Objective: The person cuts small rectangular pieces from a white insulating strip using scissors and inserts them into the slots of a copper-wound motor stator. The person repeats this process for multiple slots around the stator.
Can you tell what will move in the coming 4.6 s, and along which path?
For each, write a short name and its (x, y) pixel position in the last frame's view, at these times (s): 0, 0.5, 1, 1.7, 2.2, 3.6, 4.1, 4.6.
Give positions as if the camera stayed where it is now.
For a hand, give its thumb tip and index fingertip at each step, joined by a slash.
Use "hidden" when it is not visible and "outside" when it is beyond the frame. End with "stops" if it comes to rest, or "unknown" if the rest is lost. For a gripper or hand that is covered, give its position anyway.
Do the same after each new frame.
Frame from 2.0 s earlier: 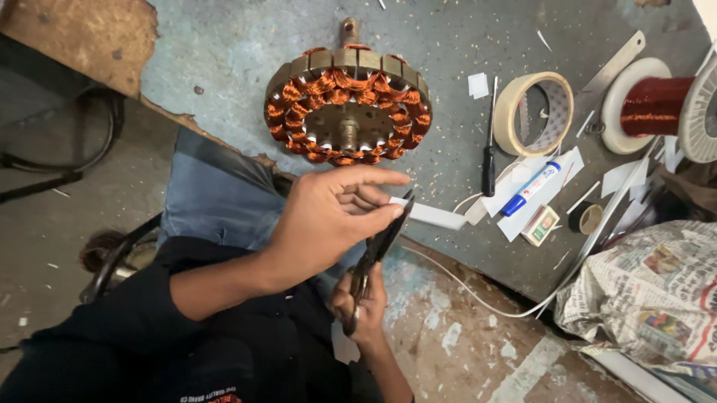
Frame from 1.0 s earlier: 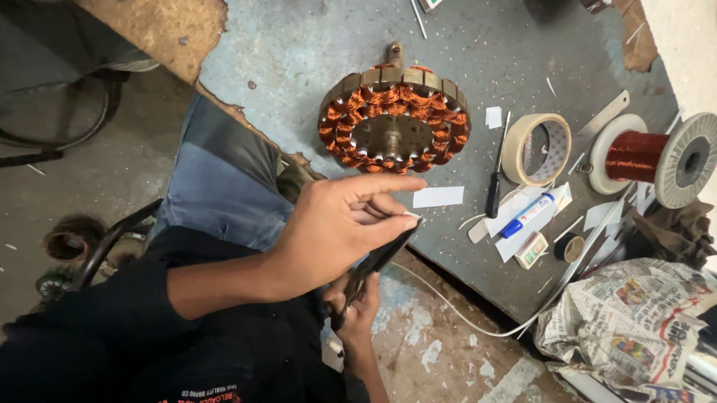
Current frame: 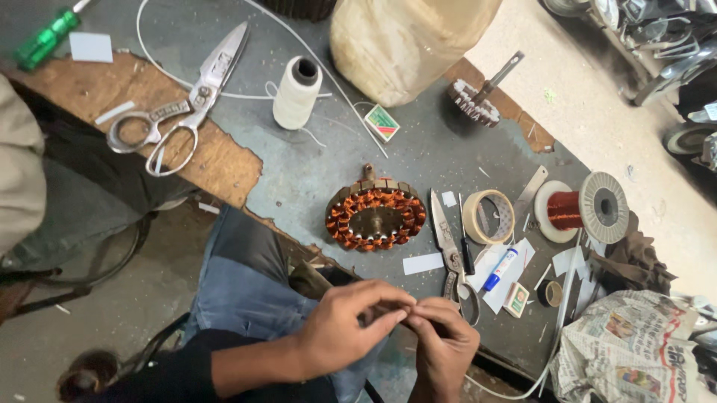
copper-wound motor stator: (375, 216) (377, 230) (382, 261) (389, 262) (386, 264) (372, 283) (372, 281) (378, 248)
small white insulation piece: (408, 312) (431, 284) (399, 287) (403, 286) (403, 287) (385, 312) (386, 297) hidden
left hand: (401, 318)/(409, 298) (381, 249)/(388, 211) (376, 293)/(388, 243) (389, 293)/(404, 260) (385, 291)/(400, 256) (380, 326)/(389, 282) (377, 326)/(384, 278) (378, 269)/(389, 228)
right hand: (411, 316)/(416, 306) (433, 289)/(450, 287) (402, 287)/(403, 292) (402, 295)/(404, 287) (404, 299)/(401, 285) (381, 312)/(400, 285) (380, 309)/(401, 281) (403, 259)/(410, 258)

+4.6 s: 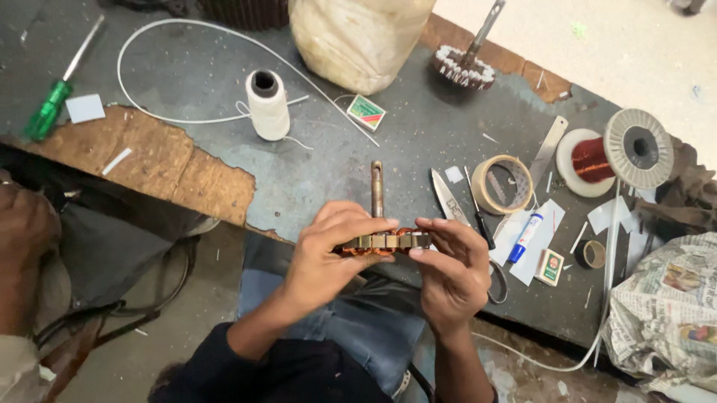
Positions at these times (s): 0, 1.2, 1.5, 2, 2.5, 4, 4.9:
copper-wound motor stator: (383, 242) (375, 209) stops
dark-handled steel scissors: (460, 224) (468, 237) (507, 270) (408, 343) (411, 332) (419, 328) (477, 244)
white insulating strip: (443, 244) (443, 244) (424, 279) (436, 265) (436, 239) stops
left hand: (387, 263)/(388, 221) (400, 287)/(419, 246) (393, 294)/(402, 277) (407, 273)/(411, 251) (416, 277)/(416, 252) (418, 273)/(417, 239) (419, 281)/(421, 268)
right hand: (411, 248)/(415, 248) (473, 288)/(483, 246) (491, 303)/(527, 269) (384, 398)/(405, 329) (388, 368)/(402, 332) (406, 380)/(425, 305) (466, 287)/(501, 241)

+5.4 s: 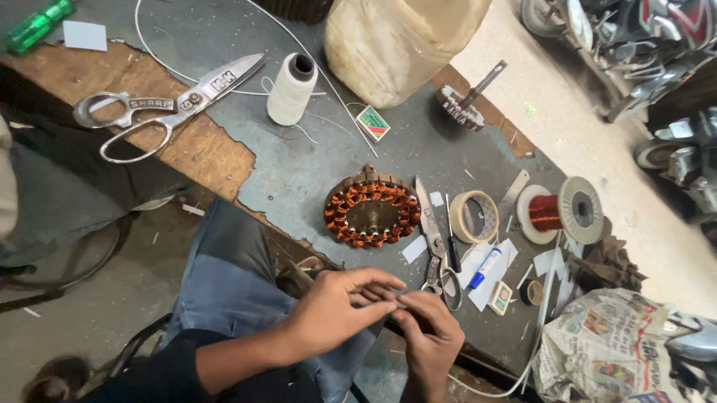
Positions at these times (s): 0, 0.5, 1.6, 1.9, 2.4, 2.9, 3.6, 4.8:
copper-wound motor stator: (372, 212) (372, 210) (358, 267) (358, 267) (363, 272) (364, 272) (363, 275) (347, 284)
small white insulation piece: (400, 302) (426, 291) (381, 291) (376, 291) (384, 292) (385, 292) (389, 294) (367, 309)
left hand: (387, 306)/(398, 287) (377, 206)/(384, 175) (352, 295)/(370, 250) (355, 301)/(374, 254) (366, 296)/(385, 266) (368, 295)/(388, 266) (368, 304)/(389, 266) (364, 318)/(372, 281)
right hand: (397, 313)/(409, 295) (428, 295)/(451, 281) (377, 290)/(389, 294) (373, 290)/(388, 294) (383, 297)/(386, 292) (382, 302)/(385, 291) (390, 309)/(390, 293) (367, 316)/(384, 281)

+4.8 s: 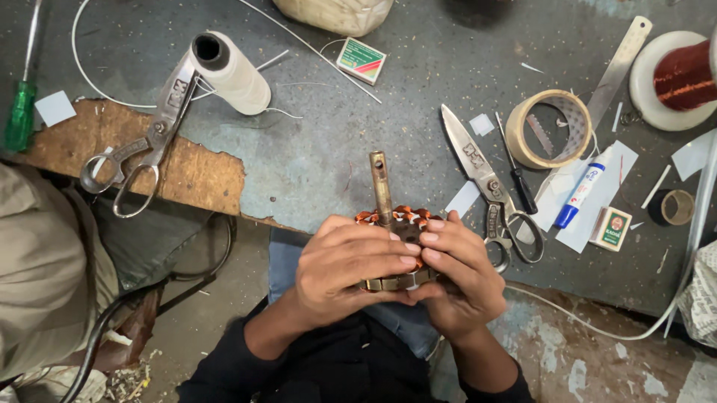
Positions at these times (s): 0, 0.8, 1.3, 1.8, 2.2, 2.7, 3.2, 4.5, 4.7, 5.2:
copper-wound motor stator: (394, 255) (396, 230) (396, 226) (392, 231) (389, 224) (377, 188) (371, 182) stops
dark-handled steel scissors: (492, 187) (492, 187) (492, 187) (492, 187) (492, 187) (492, 187) (499, 196) (440, 304) (441, 295) (449, 296)
white insulating strip: (463, 199) (463, 199) (463, 199) (463, 199) (463, 199) (463, 199) (463, 199) (454, 245) (456, 243) (450, 207)
left hand: (413, 295)/(406, 259) (409, 247)/(391, 198) (412, 258)/(410, 205) (413, 256)/(411, 210) (409, 248)/(406, 205) (386, 168)/(385, 134) (451, 282)/(472, 234) (439, 249)/(438, 219) (440, 246)/(440, 217) (440, 248)/(454, 222)
right hand: (412, 296)/(429, 249) (433, 242)/(457, 225) (438, 227)/(439, 227) (441, 229)/(434, 232) (433, 221)/(435, 227) (464, 194)/(453, 175) (509, 254)/(509, 216) (430, 364)/(446, 285) (421, 342)/(439, 288) (446, 345)/(449, 281)

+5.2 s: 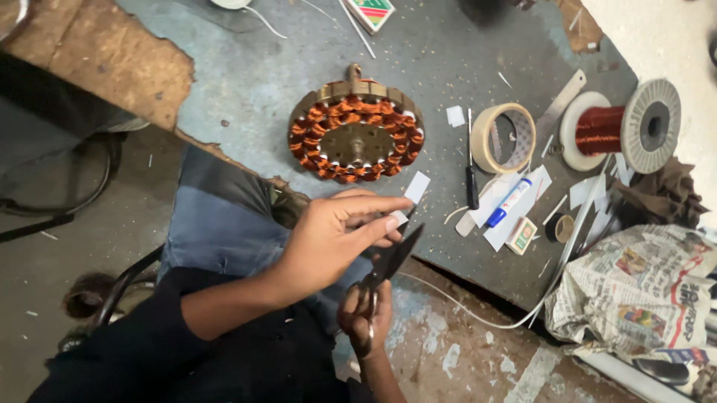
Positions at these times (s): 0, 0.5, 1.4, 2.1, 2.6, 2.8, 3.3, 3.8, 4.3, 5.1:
copper-wound motor stator: (356, 132) (356, 132) (356, 132) (356, 132) (356, 132) (356, 132) (356, 132) (362, 158) (363, 192) (375, 199)
dark-handled steel scissors: (380, 274) (366, 272) (471, 205) (460, 174) stops
small white insulation piece: (398, 218) (395, 217) hidden (450, 236) (475, 196) (467, 194) (434, 237) (413, 228) (373, 222) (382, 232)
left hand: (391, 224)/(407, 203) (387, 219)/(392, 181) (396, 223)/(404, 211) (438, 249)/(452, 231) outside outside (367, 97)/outside (352, 184)/(369, 129) (349, 231)/(365, 173) (362, 239)/(382, 202)
right hand: (359, 321)/(369, 262) (341, 313)/(372, 255) (440, 236)/(486, 198) (448, 221)/(465, 202) (497, 202)/(491, 196) (492, 200)/(491, 192) (442, 244)/(447, 238) (417, 233)/(443, 233) (370, 227)/(376, 231) (380, 251)/(381, 237)

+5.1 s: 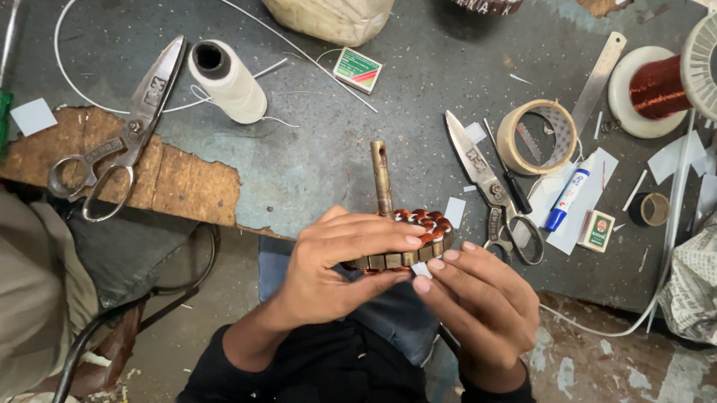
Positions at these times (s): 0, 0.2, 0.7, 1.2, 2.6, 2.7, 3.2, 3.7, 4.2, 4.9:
copper-wound motor stator: (398, 246) (399, 247) (399, 248) (393, 251) (393, 227) (394, 226) (385, 192) (375, 180) stops
dark-handled steel scissors: (494, 190) (494, 190) (494, 190) (494, 190) (494, 190) (494, 190) (494, 190) (495, 188) (524, 201) (435, 306)
white insulating strip: (454, 212) (454, 212) (454, 212) (454, 212) (454, 212) (454, 212) (454, 212) (454, 212) (447, 255) (447, 243)
left hand: (404, 279)/(411, 243) (404, 279)/(413, 243) (403, 282)/(412, 243) (402, 293)/(407, 238) (402, 247)/(393, 206) (402, 257)/(398, 209) (392, 201)/(382, 167) (457, 282)/(462, 259) (429, 277)/(458, 259) (435, 249)/(433, 217)
right hand: (425, 288)/(420, 275) (421, 278)/(420, 272) (424, 276)/(414, 268) (412, 277)/(455, 225) (419, 231)/(436, 236) (426, 227)/(432, 234) (423, 201)/(416, 194) (503, 252)/(506, 221) (524, 253)/(549, 210) (417, 366)/(434, 289)

